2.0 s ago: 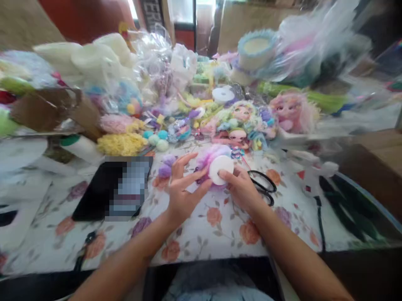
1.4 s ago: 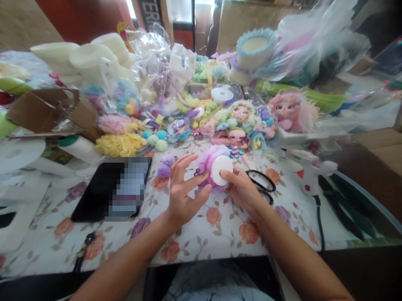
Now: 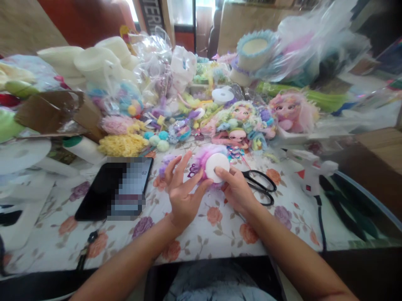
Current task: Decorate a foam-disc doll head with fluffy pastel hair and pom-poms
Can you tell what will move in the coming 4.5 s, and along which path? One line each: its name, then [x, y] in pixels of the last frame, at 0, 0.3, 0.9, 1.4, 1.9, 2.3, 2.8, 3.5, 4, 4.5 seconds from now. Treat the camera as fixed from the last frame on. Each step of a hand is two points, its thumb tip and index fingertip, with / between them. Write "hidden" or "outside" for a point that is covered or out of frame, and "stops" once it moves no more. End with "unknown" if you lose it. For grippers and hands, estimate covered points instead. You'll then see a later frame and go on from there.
foam-disc doll head with pastel hair: [213, 166] [213, 170] [212, 171] [211, 166] [213, 167] [210, 177] [213, 168] [213, 167] [210, 175] [212, 166]
left hand: [209, 178]/[207, 171] [212, 182]/[209, 162] [214, 189]/[210, 165] [209, 178]/[204, 177] [215, 183]/[210, 163] [220, 200]/[214, 166] [214, 184]/[209, 167] [214, 181]/[207, 167] [217, 196]/[212, 164] [214, 183]/[206, 175]
right hand: [215, 168]/[211, 164] [214, 176]/[209, 172] [212, 179]/[211, 172] [213, 168]/[210, 166] [214, 170]/[210, 168] [210, 185]/[208, 179] [213, 172]/[209, 169] [214, 169]/[210, 167] [210, 183]/[207, 177] [213, 171]/[208, 167]

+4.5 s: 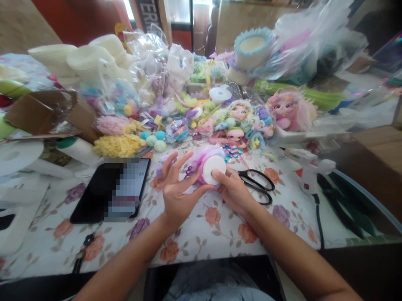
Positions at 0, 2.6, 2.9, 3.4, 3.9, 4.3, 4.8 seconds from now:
foam-disc doll head with pastel hair: [210, 166] [212, 170] [208, 173] [211, 170] [204, 179] stops
left hand: [212, 183]/[203, 175] [205, 197]/[208, 190] [196, 181]/[198, 160] [185, 175]/[189, 155] [185, 169]/[191, 166] [171, 164]/[162, 143] [173, 161]/[175, 155]
right hand: [211, 171]/[206, 167] [213, 179]/[211, 169] [210, 185]/[208, 173] [216, 173]/[211, 171] [204, 192]/[204, 174] [206, 187]/[206, 173] [211, 185]/[209, 177]

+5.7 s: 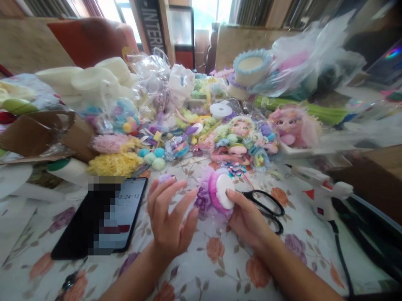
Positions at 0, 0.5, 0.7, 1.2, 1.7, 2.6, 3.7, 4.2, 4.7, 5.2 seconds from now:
foam-disc doll head with pastel hair: [217, 192] [217, 189] [211, 191] [207, 191] [207, 189] [203, 189] [196, 191] [192, 192] [199, 189] [203, 190]
blue-purple fluffy yarn strand: hidden hidden hidden hidden hidden hidden [224, 193] [175, 230] [194, 244] [200, 242]
left hand: [190, 206]/[198, 194] [204, 205]/[199, 181] [197, 194]/[193, 179] [212, 214]/[205, 189] [207, 205]/[197, 184] [207, 207]/[199, 185] [197, 200]/[193, 185] [203, 207]/[194, 188] [201, 203]/[194, 186] [204, 210]/[200, 184]
right hand: [226, 190]/[219, 191] [220, 200]/[216, 189] [211, 206]/[214, 191] [207, 210]/[219, 184] [210, 206]/[215, 182] [208, 208]/[212, 182] [209, 209]/[216, 209] [172, 267]/[177, 261] [204, 199]/[208, 178] [210, 194]/[209, 180]

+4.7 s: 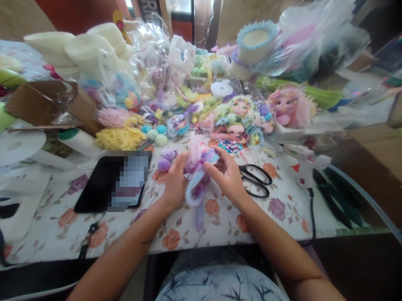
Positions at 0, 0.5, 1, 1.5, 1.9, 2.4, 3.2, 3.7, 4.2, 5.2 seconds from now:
black-handled scissors: [251, 177] [251, 177] [251, 177] [251, 177] [251, 177] [251, 177] [251, 177] [243, 174] [264, 187] [232, 200]
left hand: [201, 170]/[195, 156] [204, 176]/[201, 156] [209, 172]/[204, 157] [206, 168]/[208, 157] [205, 168]/[206, 160] [205, 168]/[205, 158] [200, 168]/[202, 157] [198, 165]/[197, 158] [197, 165]/[197, 157] [200, 168]/[199, 157]
right hand: [204, 164]/[207, 149] [209, 162]/[208, 152] [207, 161]/[206, 151] [210, 159]/[207, 153] [207, 163]/[206, 151] [205, 164]/[204, 152] [204, 164]/[207, 147] [251, 178]/[251, 175] [258, 194]/[262, 193] [237, 209]/[241, 223]

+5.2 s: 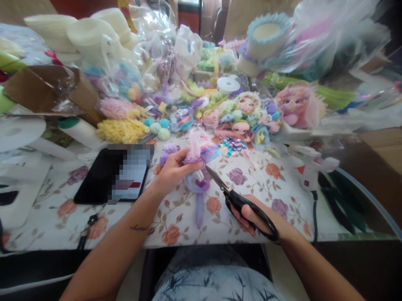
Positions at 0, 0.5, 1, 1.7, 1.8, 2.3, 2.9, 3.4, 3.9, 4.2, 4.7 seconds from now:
foam-disc doll head with pastel hair: [200, 151] [201, 151] [202, 151] [201, 151] [201, 151] [202, 150] [201, 150] [202, 151] [202, 151] [202, 151] [195, 145]
black-handled scissors: [235, 199] [233, 198] [232, 200] [232, 199] [232, 199] [231, 198] [230, 197] [231, 198] [230, 197] [230, 195] [252, 193]
left hand: [203, 164]/[203, 154] [204, 164]/[204, 155] [204, 165]/[203, 155] [203, 166]/[203, 155] [203, 166]/[203, 155] [204, 166]/[204, 155] [205, 167]/[205, 154] [206, 168]/[206, 155] [207, 169]/[206, 156] [205, 168]/[206, 156] [198, 158]/[196, 146]
right hand: [241, 209]/[243, 223] [236, 206]/[242, 223] [233, 208]/[240, 223] [233, 208]/[240, 223] [232, 208]/[240, 222] [234, 206]/[242, 224] [232, 206]/[239, 222] [231, 207]/[241, 217] [229, 206]/[240, 217] [229, 207]/[238, 218] [245, 199]/[258, 203]

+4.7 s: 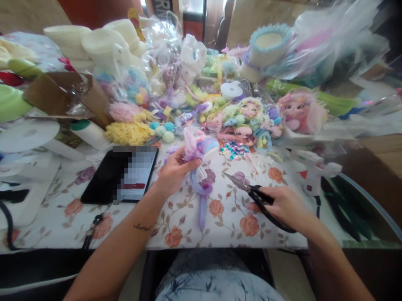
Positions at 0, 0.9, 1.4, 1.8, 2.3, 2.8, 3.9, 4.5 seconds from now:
black-handled scissors: [255, 196] [246, 182] [246, 182] [246, 182] [246, 182] [246, 182] hidden hidden
white hot glue gun: [315, 170] [315, 170] [315, 170] [315, 170] [320, 169] [332, 175] [246, 177] [247, 178]
blue-purple fluffy yarn strand: [202, 193] [203, 194] [213, 189] stops
left hand: [202, 160]/[200, 149] [208, 167]/[199, 149] [193, 152]/[188, 151] [194, 158]/[189, 152] [193, 149]/[189, 147] [196, 155]/[195, 150] stops
right hand: [248, 202]/[260, 207] [202, 170]/[204, 175] [238, 169]/[241, 167] [277, 168]/[276, 166] [315, 182]/[325, 177] [307, 179]/[314, 190] [228, 189]/[228, 197] [227, 191]/[227, 196]

